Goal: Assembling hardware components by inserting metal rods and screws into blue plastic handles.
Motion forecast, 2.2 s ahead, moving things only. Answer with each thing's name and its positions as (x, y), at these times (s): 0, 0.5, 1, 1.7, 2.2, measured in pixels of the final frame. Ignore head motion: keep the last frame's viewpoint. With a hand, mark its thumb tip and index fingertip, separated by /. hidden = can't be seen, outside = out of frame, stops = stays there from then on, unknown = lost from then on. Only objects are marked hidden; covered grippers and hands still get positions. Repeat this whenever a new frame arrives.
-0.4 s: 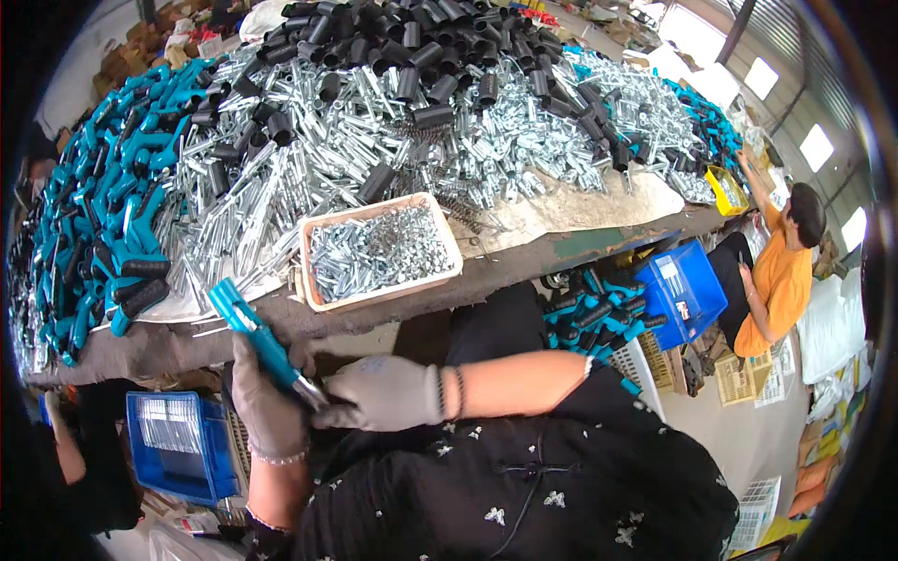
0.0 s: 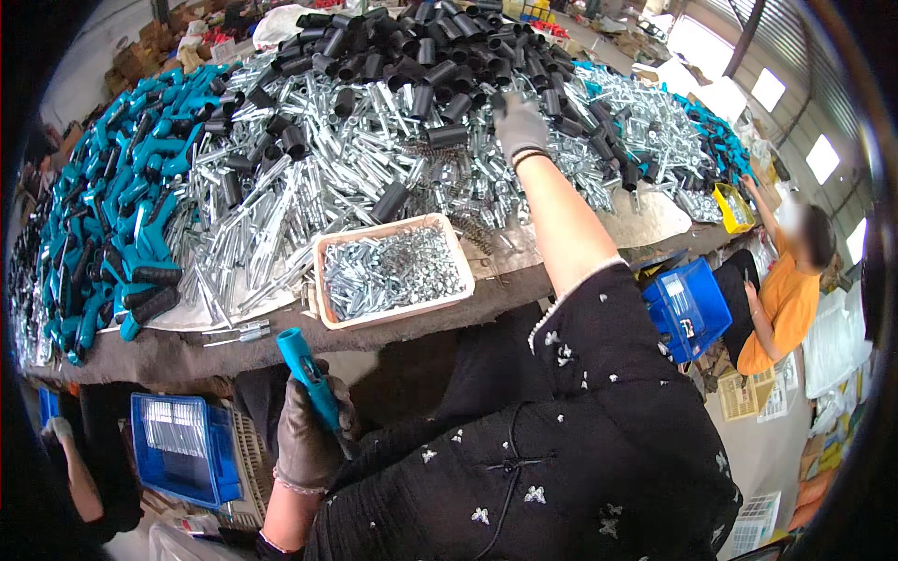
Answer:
teal plastic handle: (314, 384) (410, 427) (391, 390) (378, 379) (358, 414)
black plastic sleeve: (498, 104) (448, 400) (404, 369) (389, 359) (363, 404)
left hand: (286, 383)/(328, 370) (421, 414)/(437, 411) (393, 389)/(404, 372) (384, 374)/(393, 369) (389, 422)/(357, 383)
right hand: (497, 112)/(511, 99) (481, 419)/(460, 398) (436, 349)/(419, 322) (524, 209)/(525, 209) (396, 383)/(397, 374)

